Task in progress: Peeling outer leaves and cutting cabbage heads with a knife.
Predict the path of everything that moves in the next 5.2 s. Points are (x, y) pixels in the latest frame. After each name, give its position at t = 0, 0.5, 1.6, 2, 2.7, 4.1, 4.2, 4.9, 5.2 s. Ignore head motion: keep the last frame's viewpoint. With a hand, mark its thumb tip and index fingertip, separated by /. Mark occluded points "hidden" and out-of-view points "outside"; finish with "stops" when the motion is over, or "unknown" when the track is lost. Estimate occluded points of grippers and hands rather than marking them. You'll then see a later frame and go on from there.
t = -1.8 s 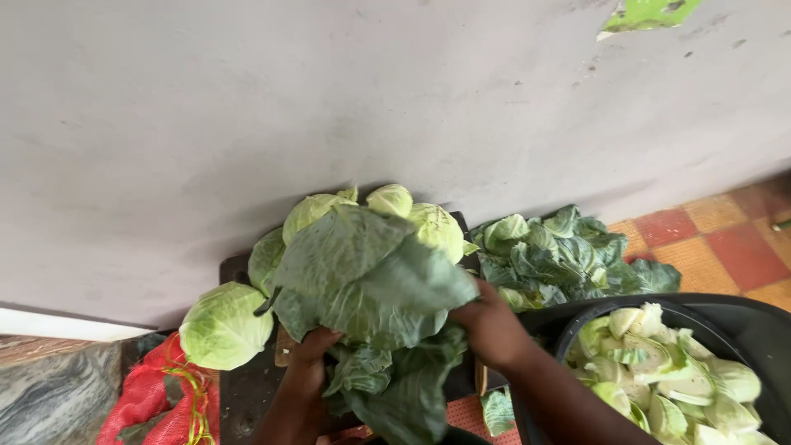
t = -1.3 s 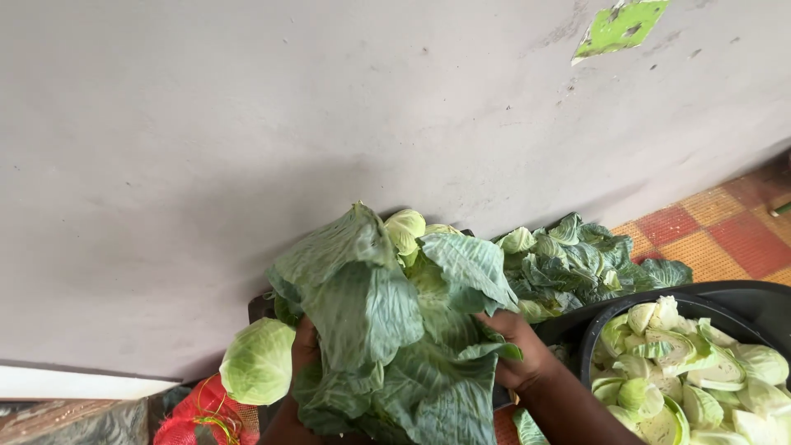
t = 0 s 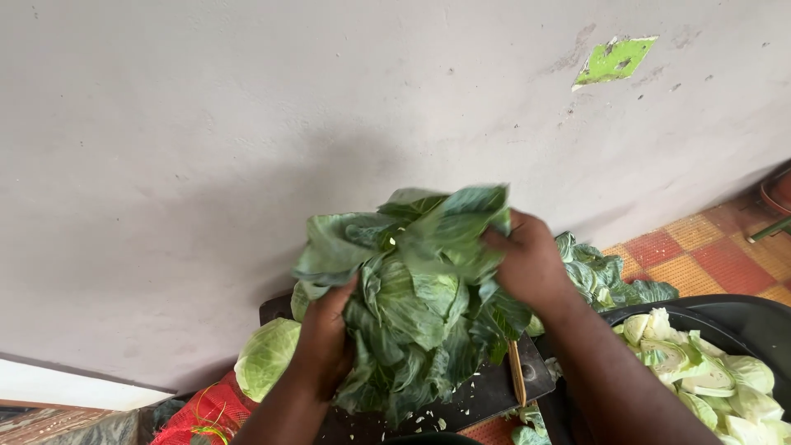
leafy cabbage head: (414, 300) (414, 300) (433, 255) (366, 283) (404, 304) (427, 335) (427, 335) (425, 341) (422, 344)
long knife with wooden handle: (513, 352) (513, 352) (513, 352) (513, 352) hidden (512, 305) (510, 306) (459, 330) (452, 336)
left hand: (354, 274)/(368, 269) (320, 267)/(343, 265) (363, 276)/(408, 289) (358, 298)/(404, 293) (377, 357)/(384, 326) (441, 370)/(422, 309) (441, 369)/(421, 308) (432, 369)/(413, 310) (433, 365)/(414, 318)
right hand: (477, 233)/(462, 229) (503, 232)/(489, 230) (487, 283)/(499, 237) (429, 392)/(430, 321) (451, 341)/(460, 270) (514, 355)/(529, 329) (516, 352)/(528, 328) (475, 375)/(476, 374) (458, 382)/(461, 386)

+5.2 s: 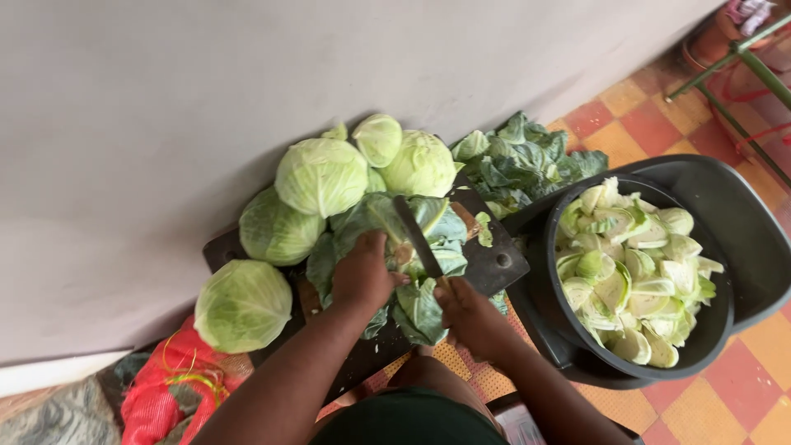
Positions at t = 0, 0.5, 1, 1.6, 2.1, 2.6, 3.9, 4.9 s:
long knife with wooden handle: (423, 247) (419, 232) (417, 242) (414, 216) (501, 116) (519, 138) (395, 158) (650, 70)
dark green cabbage leaf: hidden hidden hidden (425, 207) (457, 185) hidden hidden hidden
dark green cabbage leaf: hidden hidden hidden hidden hidden hidden (401, 213) (570, 123)
left hand: (408, 278)/(381, 235) (401, 277)/(371, 233) (405, 279)/(372, 237) (399, 278)/(366, 236) (400, 286)/(368, 246) (419, 275)/(371, 249) (409, 279)/(371, 248) (415, 283)/(379, 248)
right hand: (437, 288)/(439, 292) (442, 282)/(449, 273) (452, 280)/(459, 266) (440, 265)/(451, 256) (488, 229)/(467, 200) (526, 196)/(525, 189) (404, 221)/(418, 200) (608, 119)/(637, 105)

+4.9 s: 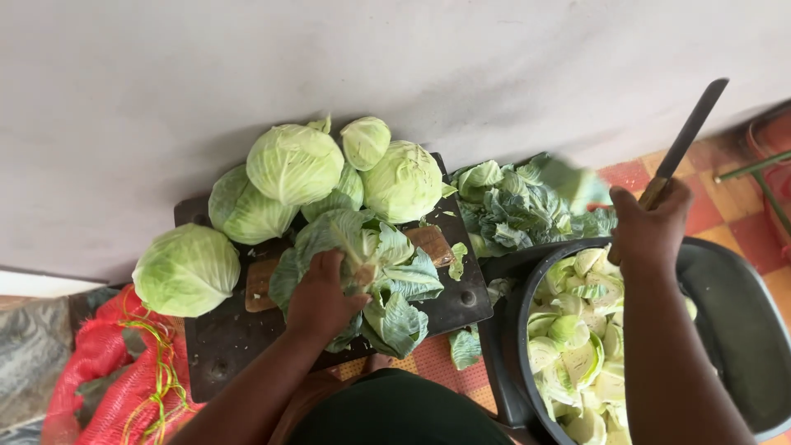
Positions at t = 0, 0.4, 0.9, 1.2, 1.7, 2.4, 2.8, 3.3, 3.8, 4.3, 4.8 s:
leafy cabbage head: (356, 272) (359, 267) (368, 267) (398, 244) (391, 247) (378, 244) (375, 246) (381, 250) (390, 246) stops
long knife with wooden handle: (677, 151) (520, 231) (429, 235) (445, 286) (410, 257) (392, 247) (431, 181) (671, 128) (459, 219) (442, 297) (485, 255)
large ribbed cabbage leaf: hidden hidden hidden hidden hidden hidden (401, 210) (572, 157) hidden hidden hidden
left hand: (367, 301)/(341, 256) (405, 268)/(325, 246) (390, 284)/(358, 255) (396, 278)/(401, 238) (392, 274)/(360, 239) (385, 274)/(355, 243) (383, 284)/(358, 251) (383, 281)/(359, 248) (392, 286)/(367, 253) (401, 303)/(386, 228) (379, 285)/(364, 242)
right hand: (615, 192)/(651, 185) (507, 267)/(518, 259) (408, 293)/(431, 270) (423, 299)/(436, 279) (431, 309)/(440, 294) (414, 300)/(423, 280) (396, 239)/(438, 214) (567, 182)/(606, 175) (439, 262)/(451, 264) (414, 297)/(428, 292) (477, 288)/(478, 292)

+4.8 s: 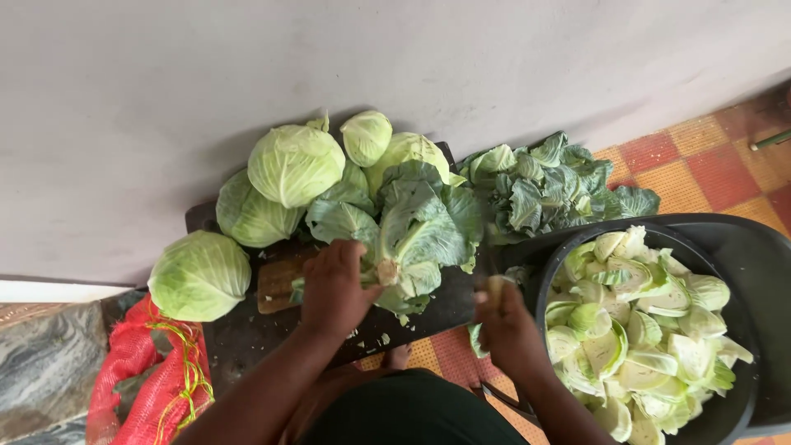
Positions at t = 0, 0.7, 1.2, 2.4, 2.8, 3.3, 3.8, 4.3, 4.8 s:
leafy cabbage head: (398, 247) (391, 241) (397, 236) (388, 243) (384, 242) (401, 254) (393, 258) (379, 259) (384, 264)
long knife with wooden handle: (489, 253) (389, 251) (393, 248) (718, 109) (513, 204) (517, 230) (400, 264) (388, 257) (430, 215)
left hand: (383, 286)/(367, 243) (369, 269)/(358, 250) (369, 266)/(357, 250) (375, 285)/(359, 257) (404, 274)/(357, 279) (391, 277)/(373, 260) (383, 279)/(362, 250) (379, 278)/(358, 259) (377, 275)/(358, 252)
right hand: (482, 288)/(484, 290) (408, 309)/(423, 297) (413, 309)/(424, 292) (591, 172)/(645, 158) (515, 244)/(515, 254) (505, 291)/(509, 293) (421, 315)/(439, 316) (403, 305)/(417, 293) (428, 266)/(453, 257)

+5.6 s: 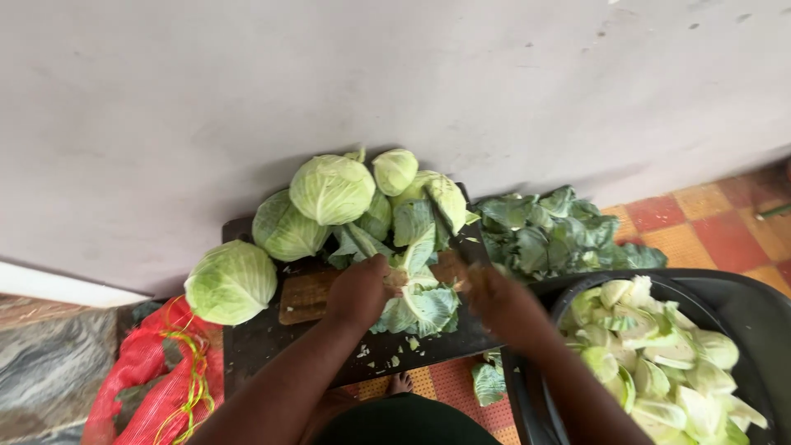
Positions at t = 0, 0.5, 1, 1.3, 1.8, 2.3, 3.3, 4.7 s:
long knife with wooden handle: (447, 232) (404, 270) (434, 201) (567, 159) (458, 257) (464, 200) (413, 261) (591, 126)
small pale-veined cabbage leaf: hidden (416, 225) (415, 219) (521, 174) hidden hidden hidden hidden
left hand: (399, 291)/(381, 270) (390, 282)/(377, 269) (398, 294)/(379, 274) (401, 294)/(381, 271) (403, 304)/(425, 255) (407, 292)/(397, 257) (404, 291)/(390, 258) (405, 290)/(398, 251)
right hand: (480, 288)/(480, 287) (429, 313)/(432, 295) (409, 248)/(445, 235) (511, 211)/(536, 213) (436, 313)/(460, 298) (460, 259)/(482, 243) (420, 313)/(436, 300) (567, 194)/(603, 191)

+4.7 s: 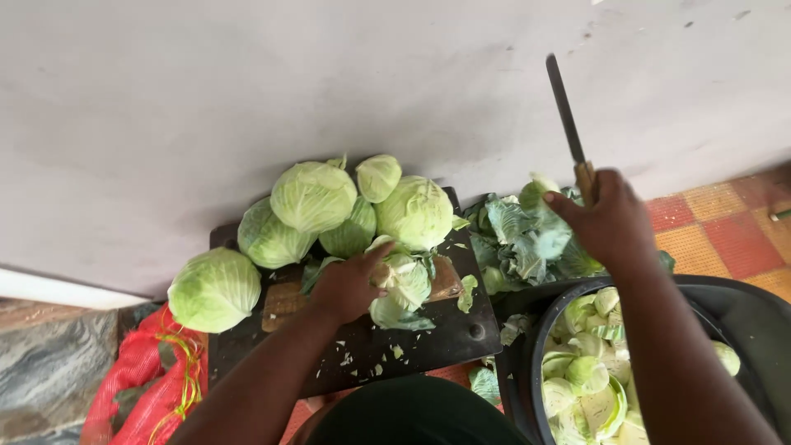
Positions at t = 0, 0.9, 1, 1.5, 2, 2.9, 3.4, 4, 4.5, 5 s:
leafy cabbage head: (398, 282) (396, 213) (389, 205) (362, 182) (418, 218) (361, 207) (337, 231) (324, 257) (326, 221) (383, 260)
long knife with wooden handle: (571, 130) (460, 198) (458, 180) (605, 171) (503, 173) (437, 143) (425, 127) (445, 163) (435, 193) (465, 232)
dark green cabbage leaf: hidden (400, 295) (403, 292) (539, 227) hidden hidden hidden hidden hidden hidden
left hand: (388, 294)/(381, 255) (361, 239)/(375, 234) (360, 241)/(372, 245) (319, 209)/(338, 193) (353, 259)/(371, 200) (369, 269)/(322, 176) (305, 242)/(327, 186) (269, 226)/(349, 221) (254, 209)/(360, 206) (332, 248)/(358, 232)
right hand: (546, 200)/(585, 197) (397, 274)/(437, 237) (394, 270)/(427, 228) (520, 229)/(567, 232) (464, 238)/(465, 215) (407, 220)/(420, 199) (399, 211)/(410, 215) (407, 216)/(420, 204) (395, 243)/(416, 229) (432, 263)/(443, 258)

